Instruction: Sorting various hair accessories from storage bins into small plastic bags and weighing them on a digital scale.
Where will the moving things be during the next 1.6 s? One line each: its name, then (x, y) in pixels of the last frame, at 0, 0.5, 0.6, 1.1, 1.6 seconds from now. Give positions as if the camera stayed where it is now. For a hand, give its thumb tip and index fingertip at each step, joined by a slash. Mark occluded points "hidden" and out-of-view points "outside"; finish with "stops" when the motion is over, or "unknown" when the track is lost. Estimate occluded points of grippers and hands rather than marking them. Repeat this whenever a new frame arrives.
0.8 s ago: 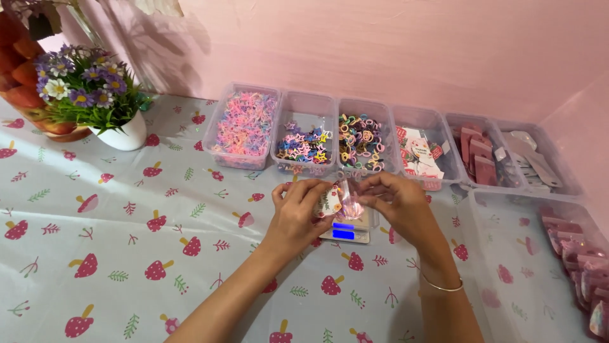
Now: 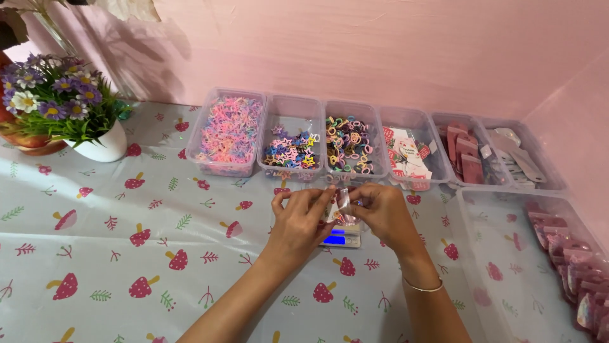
small iridescent pink plastic pouch: (339, 208) (330, 200) (324, 197) (312, 200) (314, 203)
left hand: (333, 218)/(332, 191) (321, 214)/(315, 180) (319, 212)/(310, 179) (311, 214)/(300, 185) (315, 213)/(305, 189)
right hand: (342, 211)/(343, 203) (358, 193)/(357, 185) (361, 199)/(360, 189) (326, 222)/(329, 206) (333, 198)/(331, 193)

